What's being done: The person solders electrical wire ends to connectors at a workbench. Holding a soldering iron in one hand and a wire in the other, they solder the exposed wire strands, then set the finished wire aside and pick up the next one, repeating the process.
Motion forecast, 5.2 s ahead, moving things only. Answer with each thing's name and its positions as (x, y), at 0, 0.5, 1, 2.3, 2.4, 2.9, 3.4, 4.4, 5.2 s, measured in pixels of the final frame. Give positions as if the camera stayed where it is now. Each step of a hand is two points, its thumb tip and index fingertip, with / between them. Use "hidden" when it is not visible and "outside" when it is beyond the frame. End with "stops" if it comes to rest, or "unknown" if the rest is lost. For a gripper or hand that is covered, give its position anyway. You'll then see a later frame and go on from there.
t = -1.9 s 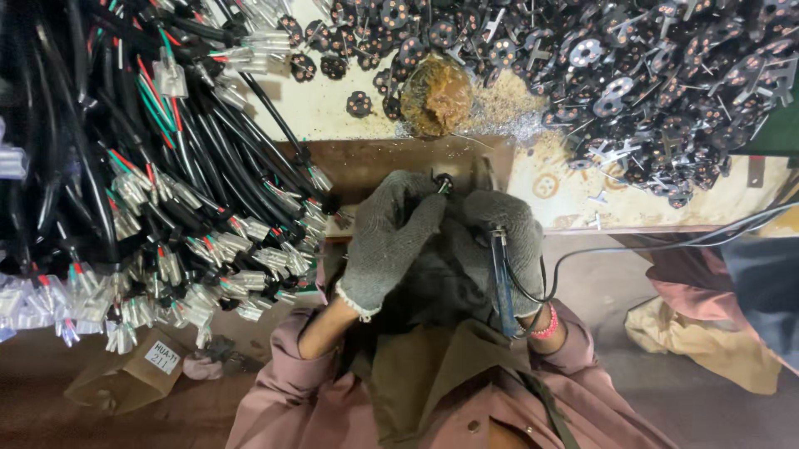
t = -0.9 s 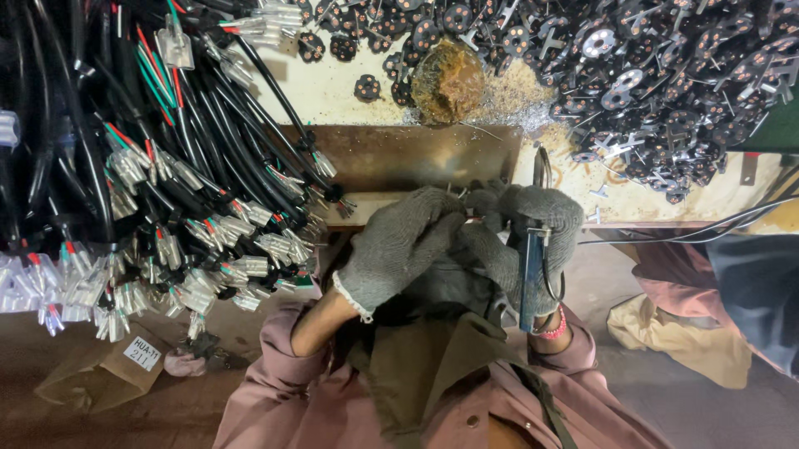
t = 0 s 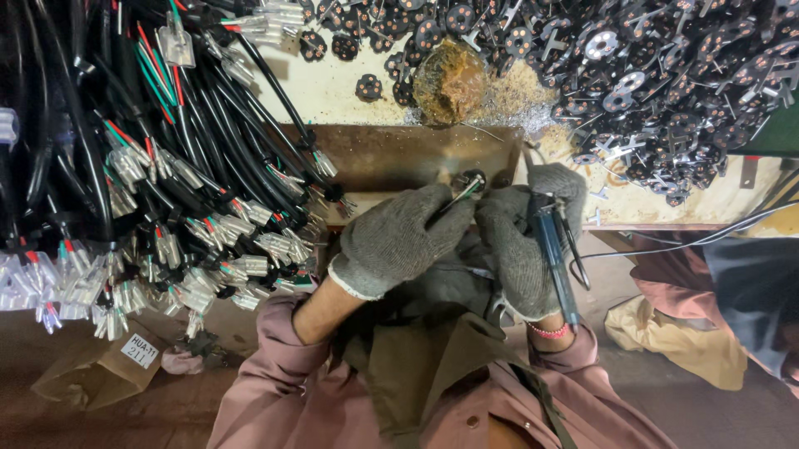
blue-handled soldering iron: (547, 231) (535, 247) (554, 243) (564, 220) (564, 218) (560, 222) (543, 228) (517, 224) (523, 257)
black cable with round connector disc: (464, 192) (451, 190) (447, 193) (399, 62) (407, 54) (419, 40) (448, 169) (471, 180) (471, 173)
left hand: (450, 226)/(472, 200) (447, 230)/(455, 208) (449, 226)/(448, 216) (401, 168)/(393, 145) (402, 111)/(400, 106) (427, 72)/(420, 63) (458, 203)/(450, 188) (463, 198)/(462, 177) (467, 186)/(464, 169)
right hand: (488, 215)/(496, 202) (481, 219)/(485, 204) (496, 209)/(490, 189) (515, 176)/(517, 171) (518, 178)/(515, 167) (512, 181)/(529, 181) (504, 183)/(509, 185) (477, 209)/(504, 177) (493, 230)/(510, 212)

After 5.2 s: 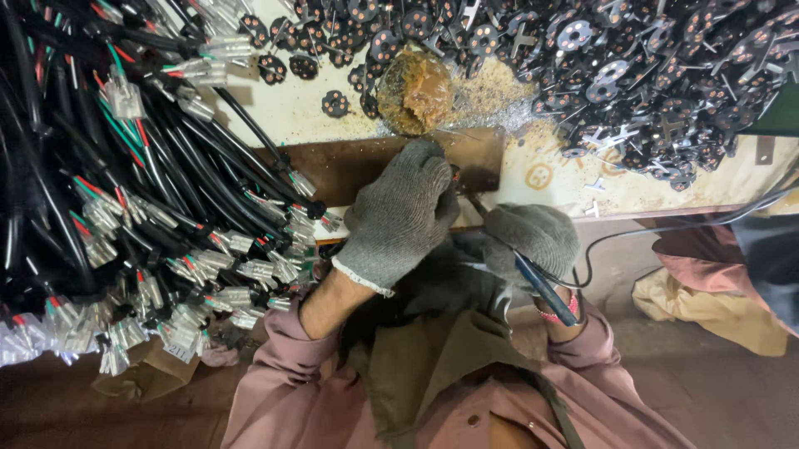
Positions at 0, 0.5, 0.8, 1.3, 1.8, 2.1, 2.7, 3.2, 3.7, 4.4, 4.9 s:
blue-handled soldering iron: (517, 256) (512, 249) (507, 253) (514, 247) (513, 245) (495, 250) (504, 244) (521, 249) (548, 213) (533, 219) (497, 219)
black cable with round connector disc: (453, 176) (453, 175) (452, 175) (456, 185) hidden hidden hidden hidden (410, 175) stops
left hand: (451, 189)/(445, 174) (454, 200)/(445, 179) (453, 201)/(451, 177) (451, 209)/(452, 181) (454, 208)/(451, 182) (458, 214)/(449, 181) (461, 212)/(448, 182) (457, 205)/(452, 179) (407, 195)/(405, 181) stops
right hand: (486, 228)/(501, 210) (484, 238)/(493, 222) (484, 242)/(488, 226) (484, 236)/(492, 218) (482, 234)/(492, 216) (476, 236)/(477, 223) (482, 235)/(489, 217) (501, 229)/(503, 216) (497, 159)/(518, 144) (499, 181)/(511, 167) (460, 190)/(457, 173)

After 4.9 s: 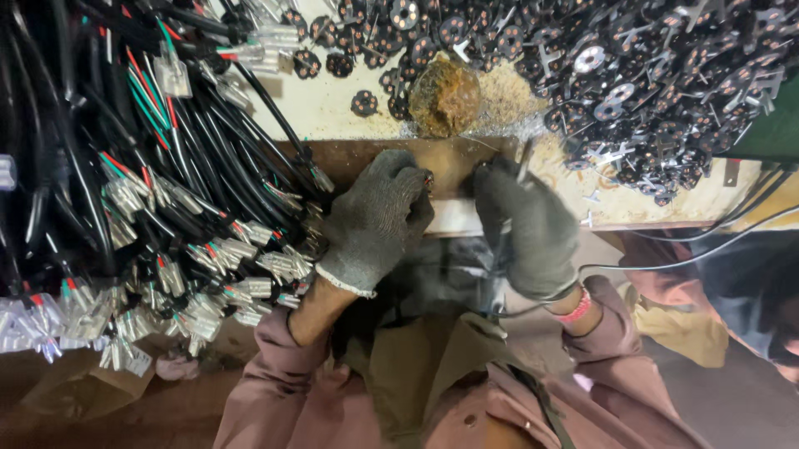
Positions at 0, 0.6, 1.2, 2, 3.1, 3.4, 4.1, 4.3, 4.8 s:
blue-handled soldering iron: (508, 224) (577, 246) (537, 238) hidden (534, 257) (531, 251) (526, 235) (527, 244) (505, 248)
black cable with round connector disc: (428, 183) (428, 183) (452, 194) hidden hidden hidden hidden hidden hidden
black cable with green and red wires: hidden hidden hidden hidden (450, 173) (447, 192) (441, 224) stops
left hand: (420, 195)/(420, 185) (425, 191)/(415, 192) (447, 213)/(445, 197) (580, 270)/(616, 228) (461, 243)/(456, 201) (446, 260)/(439, 223) (434, 238)/(435, 219) (428, 228)/(428, 209) (429, 233)/(440, 215)
right hand: (472, 196)/(473, 179) (524, 220)/(545, 205) (487, 221)/(491, 213) (503, 207)/(505, 202) (464, 257)/(477, 248) (468, 222)/(480, 213) (460, 228)/(478, 214) stops

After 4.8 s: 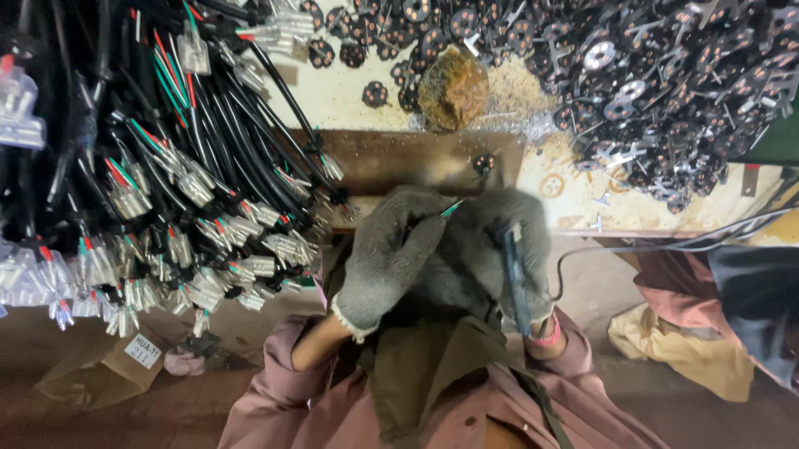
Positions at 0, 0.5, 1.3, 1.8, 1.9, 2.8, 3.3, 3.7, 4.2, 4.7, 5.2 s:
blue-handled soldering iron: (512, 249) (536, 238) (539, 244) (522, 217) (527, 218) (518, 250) (504, 250) (505, 252) (507, 250) (501, 249) (508, 246)
black cable with green and red wires: (443, 215) (462, 224) (455, 167) (450, 123) (450, 123) (451, 180) (451, 180) (458, 181) (459, 183) hidden hidden
round black connector disc: (483, 163) (483, 163) (483, 163) (483, 163) (480, 166) (458, 169) stops
left hand: (433, 226)/(446, 208) (459, 239)/(457, 223) (466, 237)/(465, 231) (448, 135)/(439, 125) (456, 143)/(438, 135) (448, 185)/(445, 177) (453, 188)/(447, 177) (458, 193)/(454, 179) (457, 200)/(454, 177) stops
right hand: (464, 224)/(483, 211) (476, 232)/(487, 209) (488, 224)/(522, 218) (486, 167)/(501, 172) (466, 184)/(489, 176) (483, 242)/(500, 223) (475, 240)/(489, 220) (482, 251)/(492, 224) (482, 248)/(494, 221) (473, 238)/(486, 226) (478, 236)/(491, 214)

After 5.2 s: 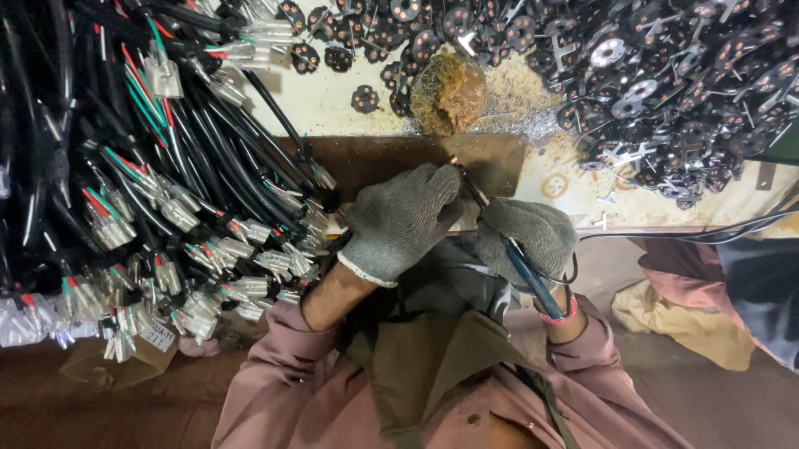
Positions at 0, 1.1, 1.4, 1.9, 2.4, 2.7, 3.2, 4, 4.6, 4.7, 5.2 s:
blue-handled soldering iron: (509, 247) (601, 273) (585, 280) (531, 213) (491, 257) (506, 267) (532, 243) (549, 231) (536, 235) (529, 241) (566, 220)
black cable with green and red wires: hidden hidden hidden hidden hidden hidden (460, 190) (475, 197) (465, 213) (465, 205) (394, 100)
round black connector disc: (456, 168) (440, 184) (459, 182) (462, 178) (464, 174) (466, 174) (462, 169) (478, 170) (470, 191) (473, 188) (359, 62)
left hand: (459, 205)/(453, 184) (439, 199)/(434, 194) (459, 199)/(453, 190) (469, 223)/(463, 182) (465, 184)/(453, 180) (469, 193)/(455, 183) (443, 238)/(465, 196) (446, 245)/(464, 204) (450, 227)/(456, 220) (457, 220)/(460, 218) (400, 115)/(391, 110)
right hand: (479, 236)/(492, 215) (533, 241)/(544, 221) (547, 261)/(557, 237) (500, 175)/(525, 161) (471, 241)/(485, 220) (471, 228)/(480, 232) (477, 225)/(487, 214) (544, 218)/(542, 193) (492, 227)/(524, 199) (482, 215)/(489, 220) (513, 186)/(520, 179)

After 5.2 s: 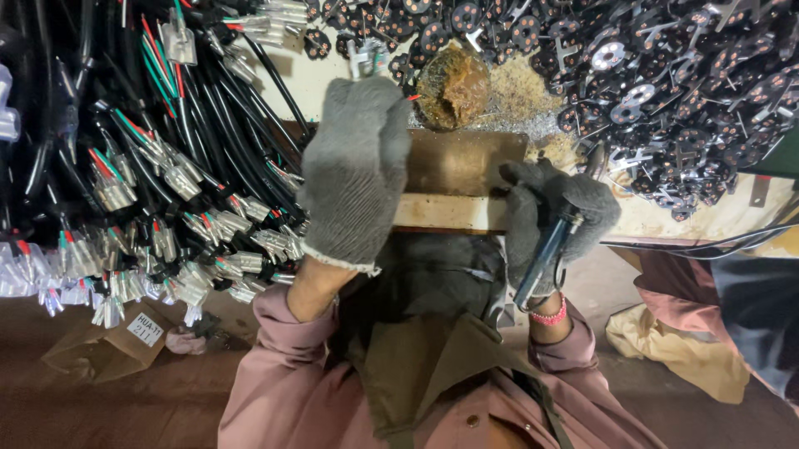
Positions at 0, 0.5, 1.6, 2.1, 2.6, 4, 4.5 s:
blue-handled soldering iron: (562, 224) (551, 231) (509, 231) (506, 234) (519, 231) (513, 257) (507, 262)
black cable with green and red wires: (399, 90) (395, 63) (459, 186) hidden hidden hidden hidden
round black connector disc: (368, 52) (391, 58) (464, 177) (466, 177) (469, 176) (467, 187) (464, 184)
left hand: (404, 105)/(396, 100) (417, 98)/(410, 92) (451, 207)/(456, 184) stops
right hand: (512, 189)/(518, 182) (512, 195)/(551, 194) (499, 207)/(497, 190) (471, 219)/(499, 196) (481, 198)/(514, 187) (487, 241)/(498, 228) (477, 250)/(491, 231)

